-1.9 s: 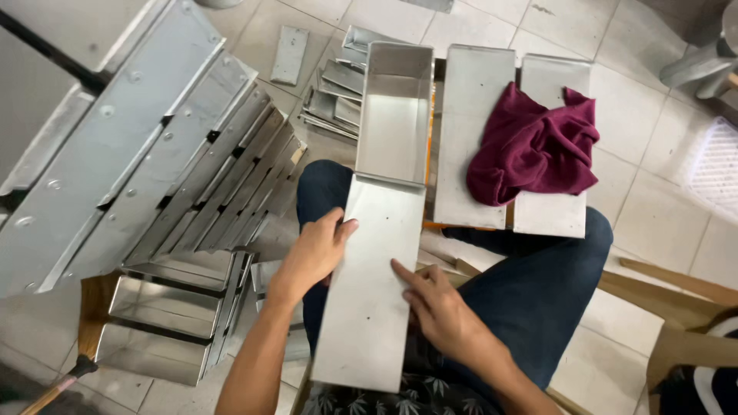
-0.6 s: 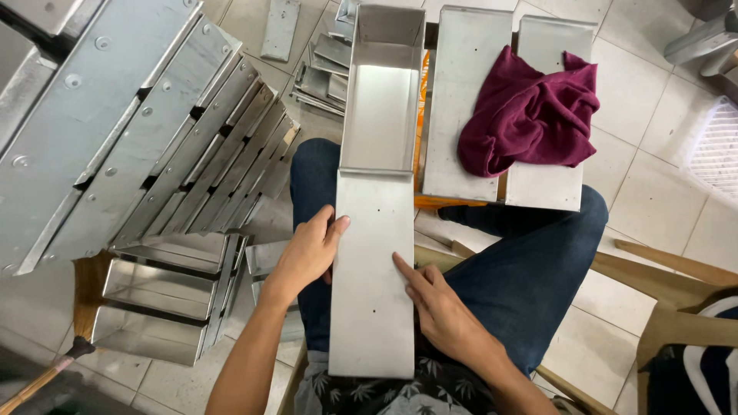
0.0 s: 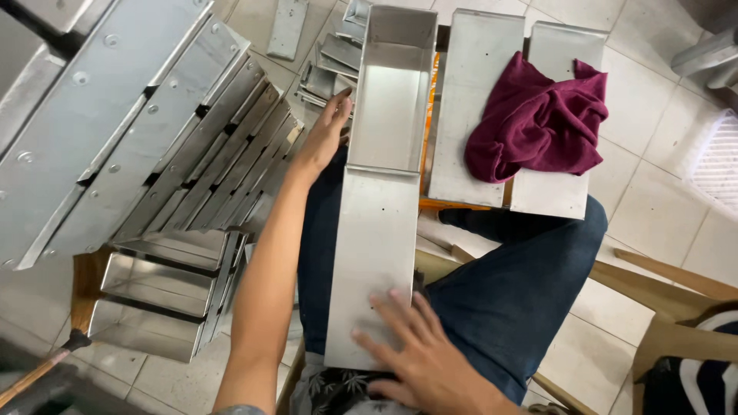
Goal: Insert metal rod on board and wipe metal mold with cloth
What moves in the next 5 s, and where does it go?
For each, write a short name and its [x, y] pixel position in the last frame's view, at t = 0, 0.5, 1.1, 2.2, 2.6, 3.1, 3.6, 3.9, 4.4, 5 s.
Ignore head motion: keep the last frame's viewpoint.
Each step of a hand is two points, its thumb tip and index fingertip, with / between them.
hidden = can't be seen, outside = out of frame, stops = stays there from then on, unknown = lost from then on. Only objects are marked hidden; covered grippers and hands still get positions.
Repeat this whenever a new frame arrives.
flat metal sliding lid: [375, 269] [373, 270] [385, 243] [398, 110] [401, 105] [392, 99] [390, 159] [390, 137] [395, 112] [404, 101]
maroon cloth: [539, 121] [539, 121] [539, 121] [539, 121] [539, 121] [433, 140] [397, 55] [443, 67] [490, 138] [585, 85]
left hand: [348, 105]/[354, 94] [366, 106]/[358, 92] [367, 115]/[358, 99] [380, 113]/[380, 106] [377, 126]/[364, 114] [355, 111]/[357, 117] [359, 134]/[369, 113] [366, 106]/[372, 92] [360, 113]/[368, 95] [364, 125]/[355, 112]
right hand: [369, 394]/[355, 341] [366, 388]/[342, 349] [382, 353]/[361, 317] [387, 216]/[382, 188] [476, 154]/[493, 119] [385, 185]/[397, 125] [354, 115]/[356, 69] [416, 135]/[410, 92] [438, 214]/[439, 172] [523, 123]/[551, 91]

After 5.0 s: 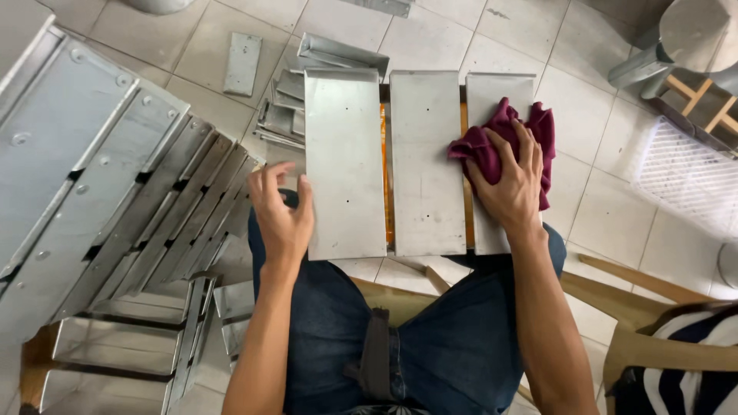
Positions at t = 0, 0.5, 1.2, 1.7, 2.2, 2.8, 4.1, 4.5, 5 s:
flat metal sliding lid: [345, 165] [345, 165] [345, 165] [354, 154] [343, 150] [346, 159] [341, 160] [340, 155] [379, 140]
lidded triple metal loaf mold: [427, 163] [427, 163] [427, 163] [424, 157] [418, 156] [425, 160] [420, 157] [421, 158] [499, 149]
maroon cloth: [510, 148] [503, 152] [505, 156] [474, 195] [481, 161] [497, 121] [568, 179] [540, 167] [650, 157]
right hand: [467, 166]/[489, 136] [470, 168]/[488, 138] [473, 173]/[488, 139] [451, 225]/[449, 182] [440, 194]/[454, 150] [475, 123]/[509, 93] [559, 197]/[583, 186] [536, 175]/[522, 182] [611, 162]/[611, 151]

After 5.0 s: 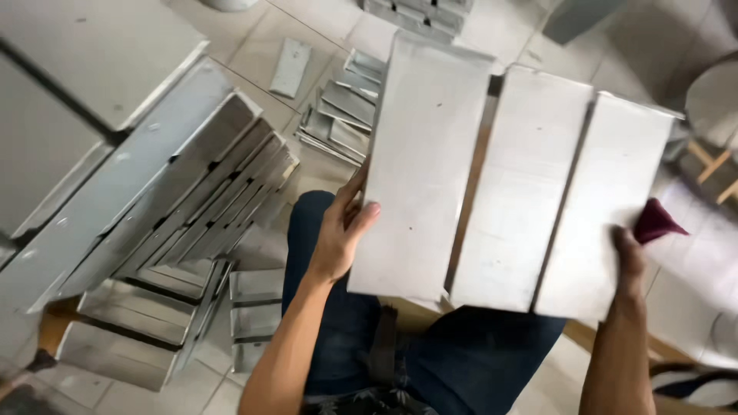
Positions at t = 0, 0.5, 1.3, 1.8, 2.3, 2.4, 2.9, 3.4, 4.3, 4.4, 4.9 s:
flat metal sliding lid: [421, 167] [94, 96] outside outside outside outside hidden hidden hidden hidden hidden
lidded triple metal loaf mold: [521, 190] [379, 17] [69, 26] [63, 28] [198, 8] [198, 8] [198, 8] hidden hidden hidden hidden
maroon cloth: [657, 221] [550, 180] [113, 14] [179, 24] [308, 44] [303, 128] [210, 312] [185, 346] [173, 354] [184, 365] outside
open triple metal loaf mold: [136, 314] [136, 314] [136, 314] [136, 314] [136, 314] [136, 314] [136, 314] [135, 310] [122, 406] outside outside
left hand: [374, 211]/[369, 168] outside outside outside outside outside [183, 379]/[179, 385] [151, 384]/[154, 393] outside outside outside
right hand: [622, 220]/[624, 210] outside outside outside [290, 40]/[288, 39] [298, 114]/[304, 121] [195, 280]/[200, 287] [179, 340]/[172, 328] [151, 374]/[162, 349] [158, 390]/[168, 355] outside/[173, 412]

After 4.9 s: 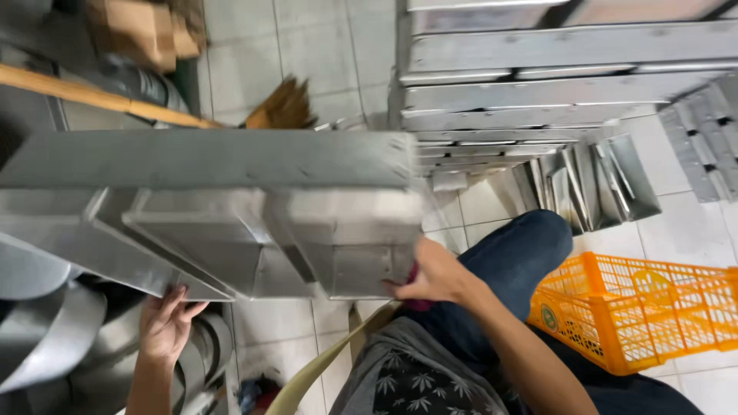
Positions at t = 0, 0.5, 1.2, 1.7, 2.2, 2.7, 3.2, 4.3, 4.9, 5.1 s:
maroon cloth: [415, 294] outside outside outside outside outside [687, 335] outside [668, 344] [681, 346]
open triple metal loaf mold: [213, 231] [535, 291] [711, 315] [721, 315] [717, 317] [722, 319] outside [728, 324] [717, 317] [717, 316]
left hand: [185, 295]/[179, 284] [354, 262]/[345, 230] [626, 270]/[617, 261] [668, 332]/[713, 315] [623, 342]/[631, 327] [627, 351]/[637, 333] [668, 372]/[675, 329] [705, 313]/[715, 303] [651, 346]/[635, 343] [667, 368]/[653, 358]
right hand: [390, 295]/[390, 247] outside outside outside outside [680, 296]/[674, 299] [666, 342]/[664, 349] [701, 392]/outside [688, 392]/[723, 389] [693, 394]/[730, 389]

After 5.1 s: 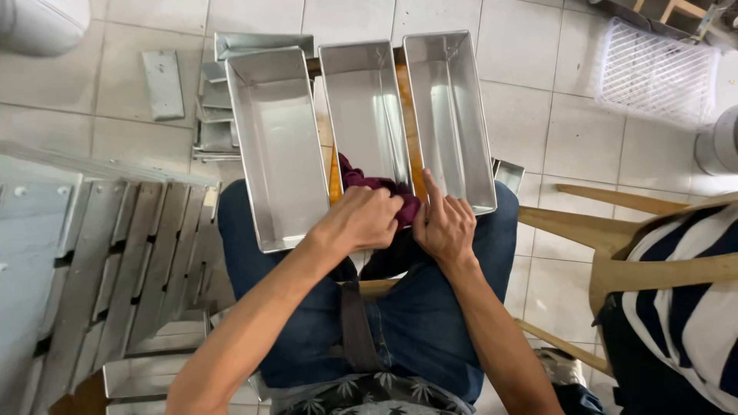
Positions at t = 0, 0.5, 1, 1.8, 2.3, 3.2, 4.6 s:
maroon cloth: [381, 194] [380, 202] [394, 186] [410, 129] [417, 52] [375, 171] [340, 50]
left hand: [393, 225]/[388, 222] [418, 244]/[394, 218] [396, 198]/[375, 185] [415, 136]/[406, 149] [407, 84]/[407, 35] [369, 147]/[380, 139] [358, 89]/[371, 53]

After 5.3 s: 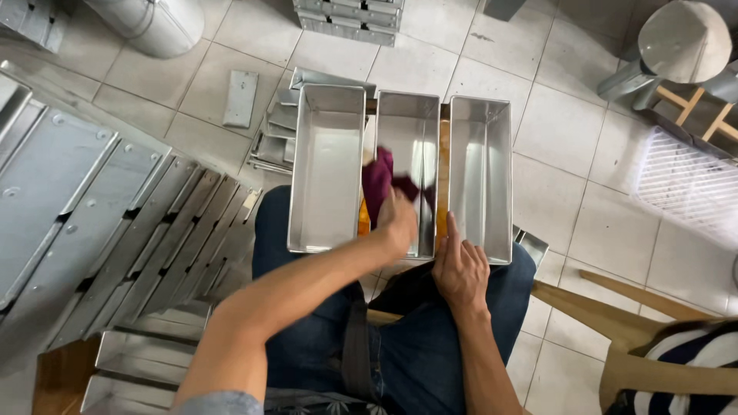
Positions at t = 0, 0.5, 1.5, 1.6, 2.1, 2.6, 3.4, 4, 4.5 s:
maroon cloth: [386, 187] [375, 268] [427, 133] [432, 133] [431, 199] [421, 225] [408, 131] [404, 240] [510, 149]
left hand: [412, 224]/[401, 216] [406, 251]/[403, 253] [378, 242]/[373, 197] [376, 243]/[371, 202] [383, 234]/[374, 224] [379, 236]/[372, 243] [375, 241]/[368, 241] [378, 240]/[369, 241] [393, 251]/[368, 213]
right hand: [447, 245]/[450, 220] [450, 251]/[455, 224] [411, 135]/[399, 129] [410, 152]/[405, 141] [386, 225]/[406, 222] [387, 229]/[406, 241] [393, 160]/[391, 143] [387, 248]/[390, 251] [558, 138]/[547, 142]

